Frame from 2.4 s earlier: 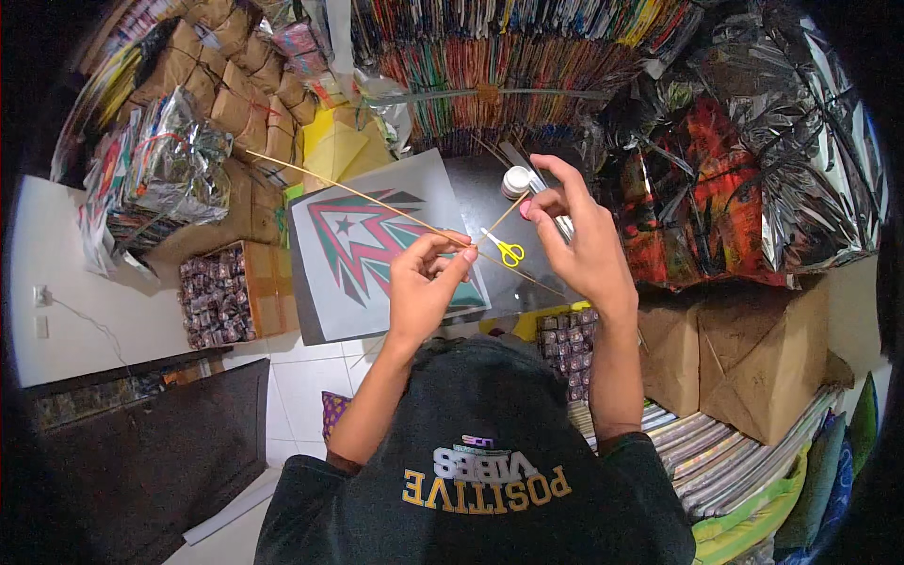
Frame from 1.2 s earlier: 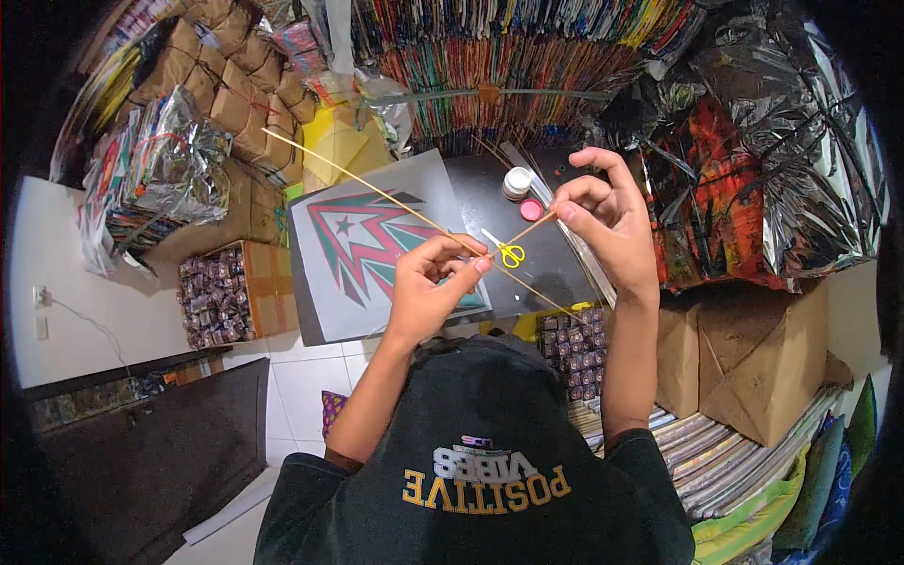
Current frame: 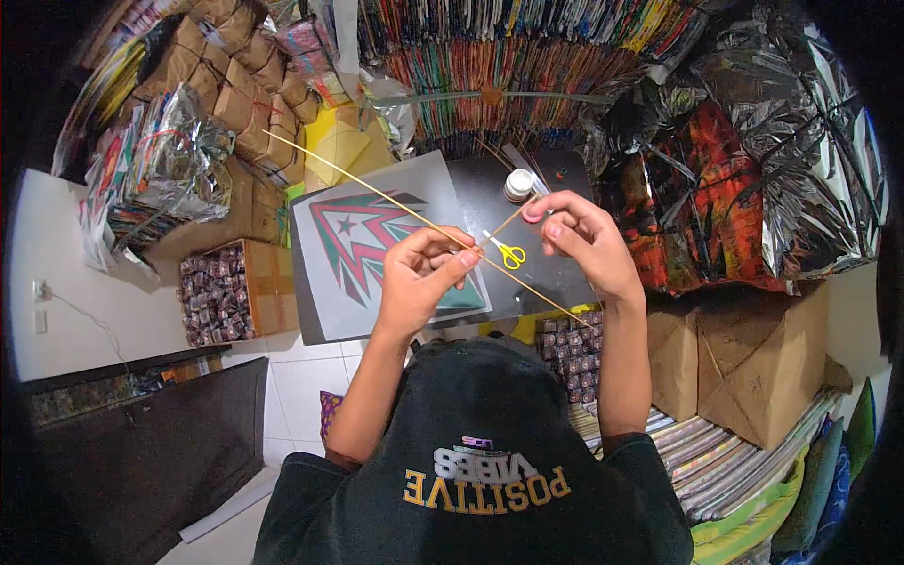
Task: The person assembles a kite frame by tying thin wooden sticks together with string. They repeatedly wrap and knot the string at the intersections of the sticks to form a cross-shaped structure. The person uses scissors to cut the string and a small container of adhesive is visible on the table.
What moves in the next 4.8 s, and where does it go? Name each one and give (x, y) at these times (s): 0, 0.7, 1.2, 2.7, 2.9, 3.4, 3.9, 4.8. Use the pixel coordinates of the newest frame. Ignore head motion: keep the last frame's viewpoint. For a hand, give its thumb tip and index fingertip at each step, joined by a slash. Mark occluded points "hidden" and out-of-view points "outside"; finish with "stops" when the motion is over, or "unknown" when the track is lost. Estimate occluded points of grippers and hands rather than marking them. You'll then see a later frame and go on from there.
tied cross-shaped bamboo kite frame: (477, 250) (466, 242) (479, 243) (508, 271) (493, 260) (505, 268) (514, 265) (516, 275)
left hand: (471, 257)/(468, 243) (461, 247)/(459, 233) (474, 249)/(475, 231) (508, 273)/(512, 264) (488, 259)/(492, 249) (500, 269)/(501, 260) (507, 266)/(508, 257) (508, 277)/(511, 267)
right hand: (545, 225)/(533, 210) (543, 249)/(540, 249) (547, 284)/(542, 271) (526, 269)/(519, 267) (559, 250)/(555, 245) (588, 228)/(583, 216) (597, 242)/(598, 201) (599, 238)/(593, 179)

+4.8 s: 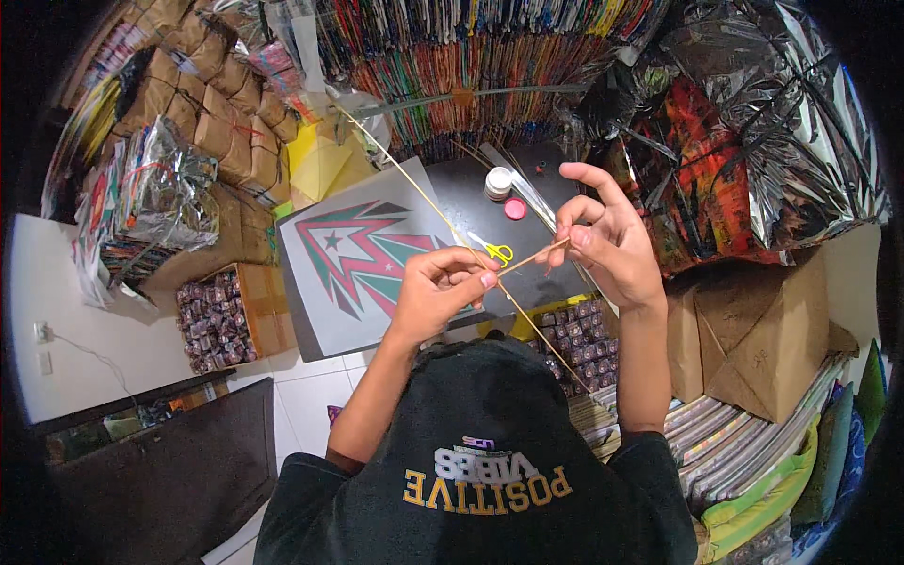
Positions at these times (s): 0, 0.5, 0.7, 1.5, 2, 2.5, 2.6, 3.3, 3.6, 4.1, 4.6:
tied cross-shaped bamboo kite frame: (496, 275) (494, 276) (493, 276) (484, 269) (471, 252) (490, 265) (488, 264) (487, 277) stops
left hand: (490, 277)/(493, 267) (490, 277)/(492, 266) (487, 278)/(490, 267) (479, 269)/(483, 261) (464, 257)/(470, 242) (484, 267)/(489, 255) (481, 267)/(487, 254) (479, 280)/(480, 268) (483, 277)/(481, 264) (492, 281)/(484, 271) (489, 279)/(483, 277)
right hand: (575, 230)/(565, 170) (564, 235)/(553, 175) (563, 237)/(550, 180) (553, 249)/(542, 242) (520, 285)/(502, 281) (509, 273)/(496, 245) (505, 277)/(492, 261) (537, 284)/(537, 306) (516, 261)/(485, 248) (496, 282)/(501, 272) (498, 272)/(535, 282)

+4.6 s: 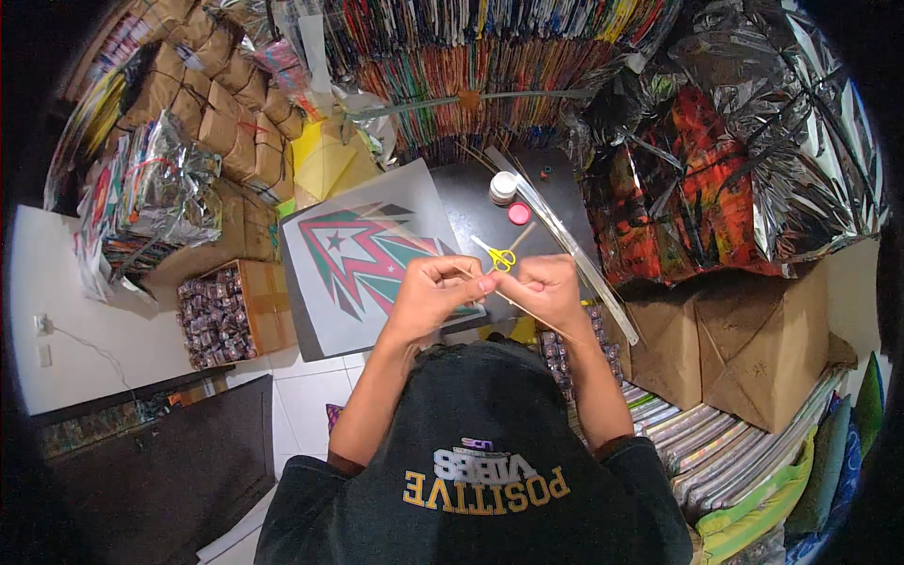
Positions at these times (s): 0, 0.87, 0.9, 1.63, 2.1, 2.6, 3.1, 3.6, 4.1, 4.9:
tied cross-shaped bamboo kite frame: (489, 278) (377, 247) (377, 248) (385, 258) stops
left hand: (492, 286)/(487, 284) (377, 250)/(379, 249) (377, 251)/(380, 250) (403, 257)/(402, 246) (510, 287)/(520, 266) (516, 248)/(515, 245) (493, 245)/(484, 227) (511, 256)/(505, 237) (547, 231)/(544, 223) (525, 177)/(529, 167)
right hand: (502, 279)/(537, 289) (591, 228)/(576, 222) (591, 228)/(577, 222) (547, 255)/(537, 237) (521, 284)/(522, 239) (547, 284)/(545, 248) (578, 269)/(578, 269) (570, 264)/(574, 264) (576, 274)/(575, 275) (569, 291)/(562, 287)

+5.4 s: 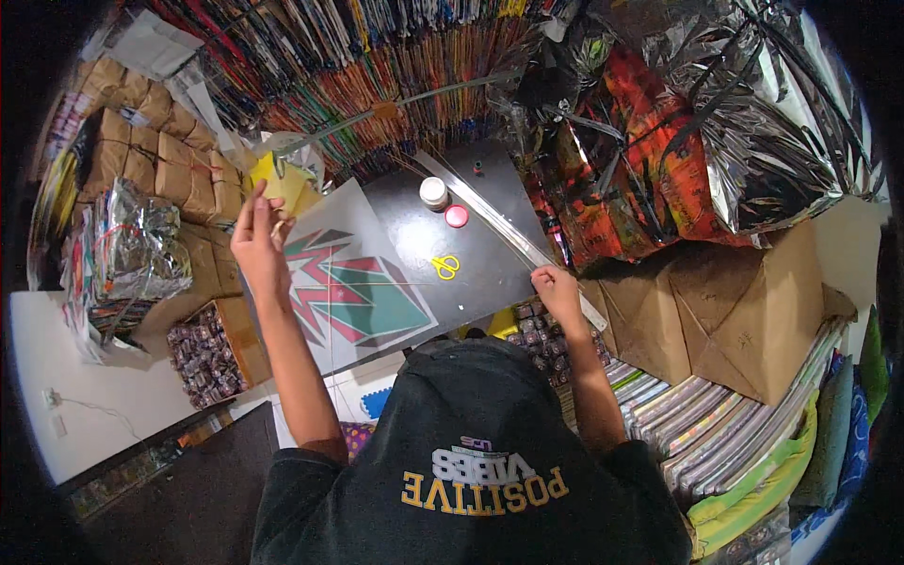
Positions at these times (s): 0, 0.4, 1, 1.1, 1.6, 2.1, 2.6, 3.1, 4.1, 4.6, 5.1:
thin bamboo stick: (268, 226) (299, 235) (344, 220) (358, 217) (389, 191) (383, 191) (368, 193) (341, 195) (312, 217) (346, 221) (352, 227)
thin bamboo stick: hidden hidden hidden hidden (451, 196) (439, 195) (440, 198) (431, 203) (445, 249) (452, 249) (456, 246)
left hand: (263, 200)/(265, 185) (302, 219)/(306, 205) (352, 218)/(360, 210) (365, 219)/(374, 217) (423, 176)/(423, 176) (418, 177)/(416, 170) (403, 173)/(403, 165) (370, 168)/(369, 161) (326, 190)/(330, 188) (367, 210)/(368, 205) (373, 223)/(375, 217)
right hand: (534, 280)/(534, 276) (528, 266)/(531, 267) (551, 269)/(552, 268) (553, 270)/(553, 269) (547, 275)/(546, 274) (546, 281)/(544, 280) (550, 284)/(544, 277) (556, 281)/(547, 266) (524, 288)/(520, 283) (526, 284)/(526, 280) (532, 280)/(535, 279)

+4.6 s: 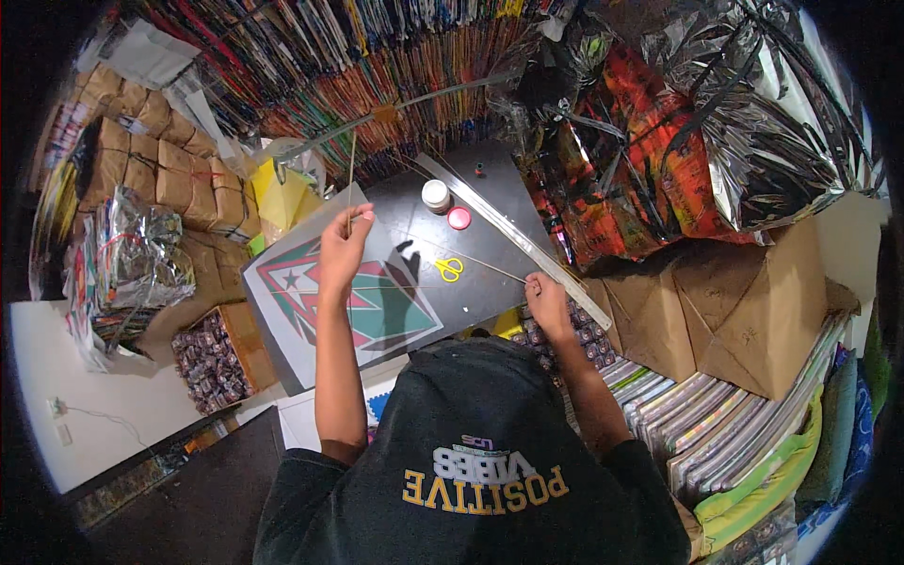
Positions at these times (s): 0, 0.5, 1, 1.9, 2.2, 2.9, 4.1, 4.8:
thin bamboo stick: (349, 226) (355, 232) (377, 235) (381, 233) (396, 233) (383, 217) (421, 252) (435, 256)
thin bamboo stick: (455, 251) (459, 248) (478, 260) stops
thin bamboo stick: hidden hidden hidden (479, 195) (479, 194) (424, 208) (441, 155) (418, 229)
left hand: (369, 214)/(371, 209) (376, 227)/(377, 221) (396, 232)/(395, 227) (398, 231)/(397, 229) (401, 231)/(402, 237) (391, 210)/(399, 201) (422, 256)/(429, 244) (439, 256)/(443, 245)
right hand: (530, 285)/(530, 280) (535, 280)/(539, 279) (534, 233)/(537, 233) (529, 227)/(533, 226) (529, 224)/(533, 223) (505, 258)/(506, 259) (508, 234)/(501, 226) (465, 260)/(460, 252)

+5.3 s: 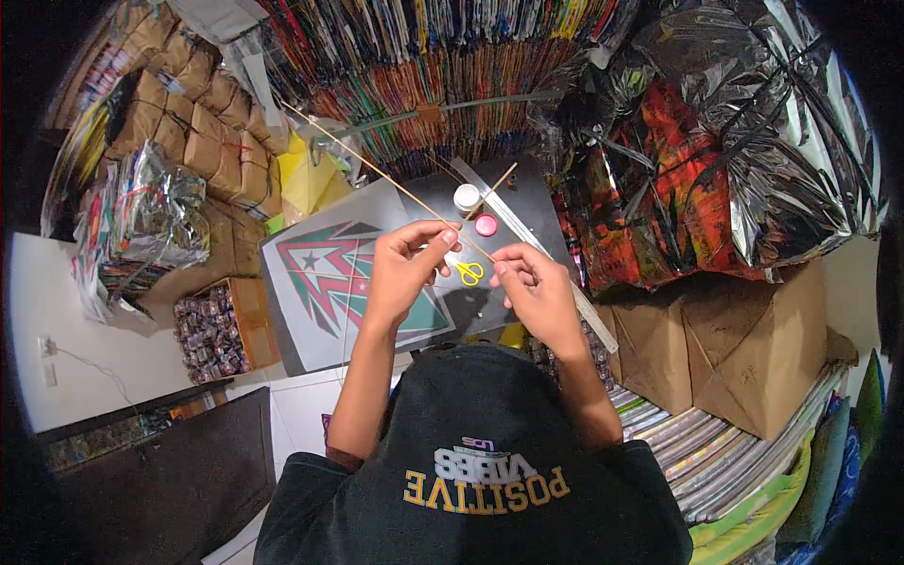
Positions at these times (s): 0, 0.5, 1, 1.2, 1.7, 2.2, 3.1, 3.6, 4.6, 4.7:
thin bamboo stick: (448, 239) (430, 228) (427, 222) (442, 231) (471, 254) (465, 257) (484, 265) (484, 262) (372, 216) (366, 213)
thin bamboo stick: (446, 222) (434, 218) (427, 215) (439, 220) (456, 220) (510, 166) (475, 237) (479, 237) (383, 205) (380, 203)
left hand: (452, 235)/(456, 229) (435, 223)/(439, 219) (426, 219)/(430, 213) (447, 228)/(450, 222) (477, 249)/(480, 243) (468, 257)/(470, 255) (488, 264)/(490, 257) (488, 262)/(490, 255) (370, 209)/(376, 203) (363, 208)/(369, 201)
right hand: (500, 266)/(494, 261) (519, 277)/(506, 264) (536, 288)/(530, 269) (520, 285)/(516, 268) (505, 265)/(501, 255) (550, 246)/(546, 236) (507, 272)/(503, 266) (506, 271)/(499, 265) (568, 261)/(567, 238) (579, 257)/(579, 236)

